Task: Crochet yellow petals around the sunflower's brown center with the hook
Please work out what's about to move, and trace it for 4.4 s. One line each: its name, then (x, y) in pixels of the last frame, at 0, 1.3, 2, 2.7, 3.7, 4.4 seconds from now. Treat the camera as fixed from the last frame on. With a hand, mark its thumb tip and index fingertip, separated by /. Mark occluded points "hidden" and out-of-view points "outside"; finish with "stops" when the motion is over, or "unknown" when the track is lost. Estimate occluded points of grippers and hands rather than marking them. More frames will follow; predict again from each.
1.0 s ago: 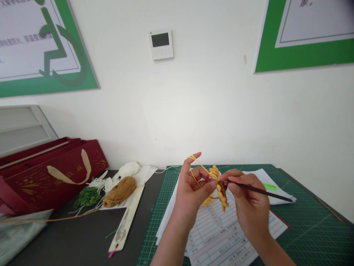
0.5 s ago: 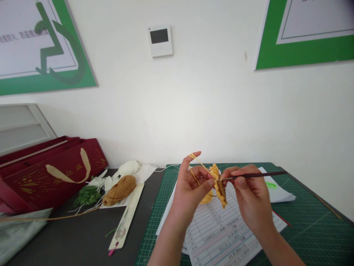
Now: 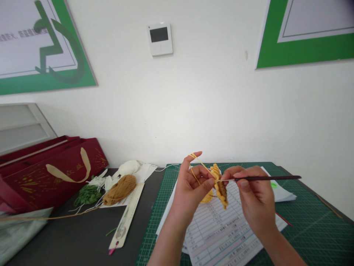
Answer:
dark-handled crochet hook: (259, 178) (254, 211) (247, 204) (234, 174) (257, 218) (269, 181)
crocheted yellow and brown sunflower: (220, 186) (220, 184) (215, 181) (215, 187) (223, 182) (223, 195)
left hand: (217, 179)/(200, 154) (223, 181)/(202, 155) (218, 177)/(186, 151) (217, 176)/(197, 152) (226, 181)/(201, 158) (221, 194)/(214, 160)
right hand: (240, 179)/(238, 177) (228, 188)/(222, 189) (222, 186)/(222, 185) (228, 170)/(228, 180) (229, 187)/(227, 190) (251, 183)/(248, 184)

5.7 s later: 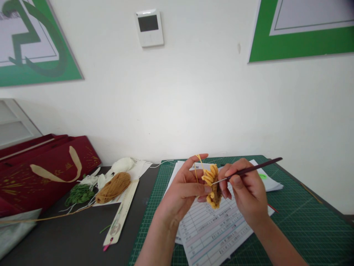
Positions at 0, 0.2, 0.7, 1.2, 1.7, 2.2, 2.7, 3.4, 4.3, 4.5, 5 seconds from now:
dark-handled crochet hook: (247, 170) (244, 169) (242, 173) (239, 171) (245, 168) (227, 170) (242, 157) (237, 130) (228, 126) (226, 124) (237, 119)
crocheted yellow and brown sunflower: (213, 188) (213, 187) (209, 172) (211, 191) (214, 201) (211, 192) (221, 181) (201, 174) (199, 171) (203, 172) (209, 170)
left hand: (213, 191)/(209, 157) (214, 190)/(207, 155) (215, 177)/(196, 149) (215, 182)/(186, 144) (214, 184)/(197, 147) (213, 179)/(193, 147) (224, 164)/(193, 129) (197, 145)/(164, 94) (190, 154)/(162, 98) (190, 156)/(169, 95) (193, 146)/(173, 96)
right hand: (233, 175)/(231, 177) (231, 173)/(230, 177) (224, 171)/(227, 176) (223, 172)/(222, 174) (232, 169)/(229, 173) (214, 171)/(216, 174) (226, 155)/(224, 155) (205, 135)/(207, 140) (201, 138)/(200, 139) (201, 140)/(198, 140) (208, 134)/(206, 135)

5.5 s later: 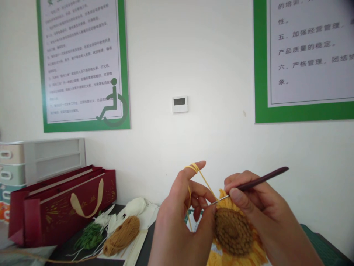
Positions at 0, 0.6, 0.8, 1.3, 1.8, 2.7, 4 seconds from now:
dark-handled crochet hook: (249, 185) (251, 188) (264, 216) (258, 199) (259, 187) (298, 202) (235, 213)
crocheted yellow and brown sunflower: (233, 231) (233, 233) (228, 219) (230, 214) (231, 222) (234, 230) (226, 199)
left hand: (212, 202)/(204, 167) (221, 201)/(185, 157) (216, 194)/(173, 155) (232, 203)/(198, 165) (233, 207)/(195, 161) (235, 211)/(205, 166) (229, 195)/(191, 162)
right hand: (230, 190)/(228, 192) (232, 193)/(230, 193) (227, 200)/(233, 204) (241, 203)/(240, 201) (252, 190)/(241, 195) (270, 206)/(256, 208) (229, 207)/(231, 220)

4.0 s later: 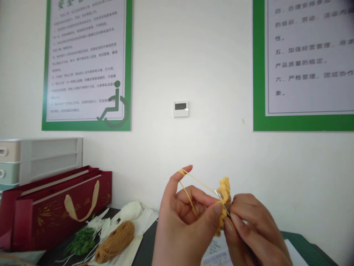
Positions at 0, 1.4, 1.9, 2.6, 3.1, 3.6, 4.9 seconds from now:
dark-handled crochet hook: (232, 219) (266, 238) (298, 221) (246, 223) (278, 222) (267, 213) (280, 218)
crocheted yellow and brown sunflower: (224, 205) (239, 234) (226, 235) (235, 227) (231, 234) (221, 236) (229, 240)
left hand: (227, 201)/(191, 167) (237, 229)/(223, 179) (223, 233)/(214, 180) (240, 224)/(221, 179) (235, 215)/(213, 174) (230, 214)/(211, 179) (230, 226)/(218, 187)
right hand: (227, 213)/(228, 226) (249, 223)/(251, 224) (278, 220)/(268, 219) (243, 223)/(252, 226) (242, 214)/(238, 212) (245, 214)/(242, 212) (255, 226)/(251, 219)

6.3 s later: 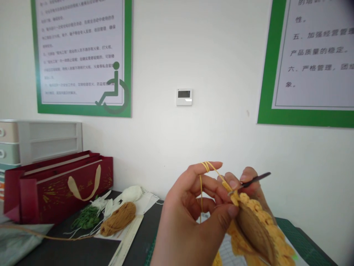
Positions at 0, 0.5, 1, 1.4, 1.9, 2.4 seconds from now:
dark-handled crochet hook: (249, 183) (249, 183) (271, 189) (280, 196) (280, 198) (287, 200)
crocheted yellow and brown sunflower: (257, 231) (244, 232) (237, 225) (227, 216) (234, 221) (239, 222)
left hand: (245, 205)/(224, 168) (224, 191)/(223, 177) (234, 198)/(219, 168) (224, 191)/(213, 165) (223, 196)/(214, 165) (231, 195)/(215, 164)
right hand: (252, 187)/(244, 185) (251, 185)/(243, 186) (253, 192)/(247, 190) (252, 197)/(249, 193) (250, 197)/(248, 193) (255, 199)/(253, 194)

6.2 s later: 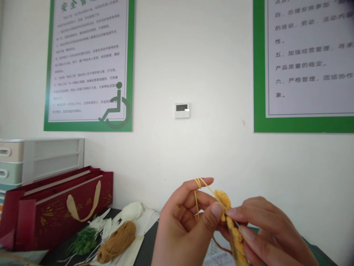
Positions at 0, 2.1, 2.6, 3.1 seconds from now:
dark-handled crochet hook: hidden (257, 250) (261, 236) (303, 225)
crocheted yellow and brown sunflower: (232, 229) (231, 223) (231, 219) (236, 231)

